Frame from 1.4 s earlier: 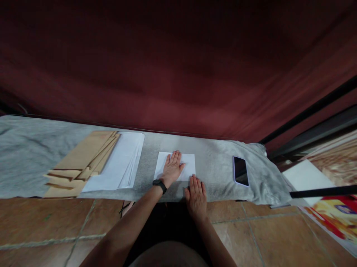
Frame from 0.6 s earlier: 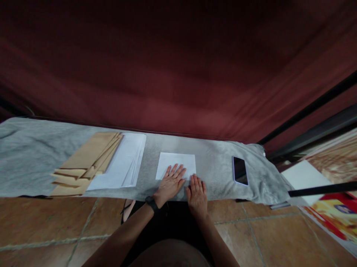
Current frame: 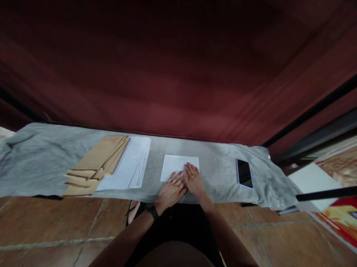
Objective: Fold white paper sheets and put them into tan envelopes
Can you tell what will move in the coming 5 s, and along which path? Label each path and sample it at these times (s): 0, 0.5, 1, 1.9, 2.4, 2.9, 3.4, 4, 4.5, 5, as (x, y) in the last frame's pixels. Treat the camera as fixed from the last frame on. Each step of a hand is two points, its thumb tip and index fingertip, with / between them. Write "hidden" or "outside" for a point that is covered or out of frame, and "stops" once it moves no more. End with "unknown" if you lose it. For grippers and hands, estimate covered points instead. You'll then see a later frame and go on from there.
folded white paper sheet: (181, 168) (181, 168) (180, 168) (180, 168) (181, 169) (181, 168) (181, 169) (180, 171) (172, 172) (173, 173)
left hand: (186, 190)/(189, 181) (187, 190)/(190, 179) (187, 190)/(190, 179) (184, 188)/(186, 175) (175, 183)/(173, 171) (173, 170)/(173, 160) (182, 161)/(181, 156) (176, 160)/(175, 161) (165, 169)/(163, 167) (166, 171)/(162, 170)
right hand: (186, 173)/(185, 166) (189, 169)/(190, 161) (197, 170)/(200, 161) (187, 183)/(188, 173) (187, 183)/(189, 172) (187, 183)/(189, 172) (187, 182)/(189, 172) (188, 183)/(189, 173) (190, 185)/(189, 173) (192, 188)/(184, 178)

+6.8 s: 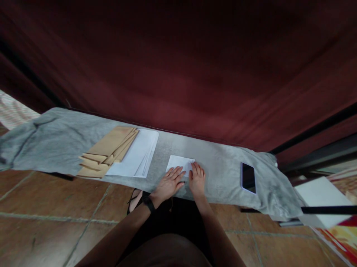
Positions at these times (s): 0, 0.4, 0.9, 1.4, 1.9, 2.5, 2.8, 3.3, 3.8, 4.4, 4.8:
left hand: (183, 184)/(186, 174) (184, 186)/(186, 174) (184, 187)/(186, 174) (185, 187)/(186, 174) (185, 188)/(184, 174) (171, 175)/(168, 164) (178, 173)/(182, 163) (174, 167)/(172, 158) (178, 171)/(179, 160) (176, 178)/(178, 166) (175, 176)/(171, 163)
right hand: (192, 173)/(191, 164) (188, 178)/(185, 170) (188, 177)/(186, 169) (188, 177)/(187, 169) (188, 176)/(187, 168) (191, 174)/(194, 165) (180, 170)/(181, 162) (188, 170)/(192, 161) (188, 171)/(191, 162) (180, 179)/(185, 168) (185, 179)/(190, 168)

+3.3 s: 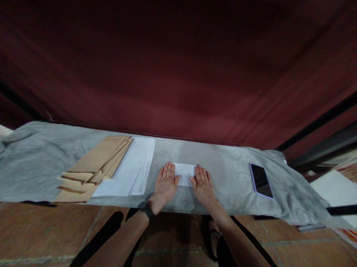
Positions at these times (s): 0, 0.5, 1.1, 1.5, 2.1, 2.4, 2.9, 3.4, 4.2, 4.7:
left hand: (177, 177)/(173, 166) (181, 181)/(181, 168) (181, 190)/(180, 176) (179, 188)/(173, 173) (182, 181)/(183, 168) (187, 181)/(191, 168) (184, 177)/(184, 166) (183, 176)/(175, 164) (184, 185)/(186, 172) (181, 182)/(177, 170)
right hand: (193, 179)/(196, 168) (193, 181)/(195, 169) (186, 192)/(189, 177) (191, 190)/(195, 176) (191, 181)/(192, 170) (186, 177)/(187, 167) (188, 177)/(190, 168) (192, 178)/(196, 167) (187, 186)/(188, 172) (193, 186)/(196, 173)

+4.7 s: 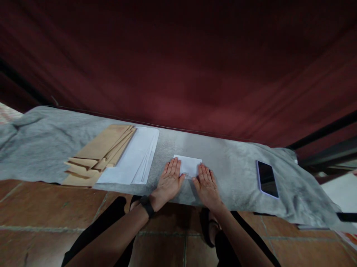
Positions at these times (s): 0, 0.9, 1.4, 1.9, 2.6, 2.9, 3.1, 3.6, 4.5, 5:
left hand: (183, 175)/(179, 162) (189, 174)/(192, 163) (186, 168)/(186, 157) (179, 166)/(176, 156) (173, 166)/(170, 156) (182, 170)/(181, 158) (186, 178)/(190, 166) (184, 177)/(186, 164) (178, 171)/(175, 159) (180, 169)/(179, 157)
right hand: (194, 179)/(199, 167) (191, 173)/(192, 162) (193, 170)/(195, 161) (198, 171)/(201, 160) (202, 171)/(204, 162) (198, 171)/(199, 160) (189, 175)/(190, 163) (188, 178)/(190, 165) (195, 176)/(199, 165) (195, 173)/(199, 161)

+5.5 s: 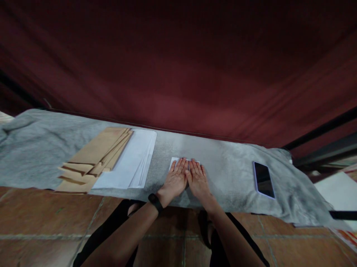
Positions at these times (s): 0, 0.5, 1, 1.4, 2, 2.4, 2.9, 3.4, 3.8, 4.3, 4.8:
left hand: (185, 174)/(188, 162) (184, 173)/(178, 160) (184, 175)/(183, 165) (184, 185)/(188, 174) (179, 179)/(185, 175) (179, 161)/(177, 152) (175, 168)/(178, 156) (182, 176)/(186, 162) (179, 173)/(176, 159) (173, 170)/(170, 159) (187, 173)/(191, 161)
right hand: (188, 173)/(189, 163) (194, 174)/(197, 163) (199, 175)/(200, 164) (203, 176)/(200, 166) (203, 181)/(197, 168) (199, 166)/(198, 172) (200, 168)/(200, 164) (185, 174)/(186, 164) (189, 176)/(194, 164) (194, 176)/(197, 165) (188, 169)/(189, 160)

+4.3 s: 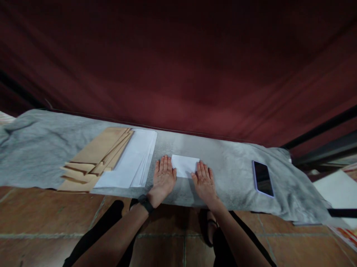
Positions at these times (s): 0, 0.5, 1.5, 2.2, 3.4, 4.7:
left hand: (174, 169)/(170, 158) (188, 172)/(192, 160) (180, 166)/(173, 156) (186, 180)/(189, 166) (189, 181)/(180, 165) (187, 169)/(187, 159)
right hand: (194, 175)/(198, 164) (189, 168)/(189, 159) (195, 170)/(199, 160) (190, 180)/(190, 168) (196, 181)/(199, 169) (190, 169)/(191, 161)

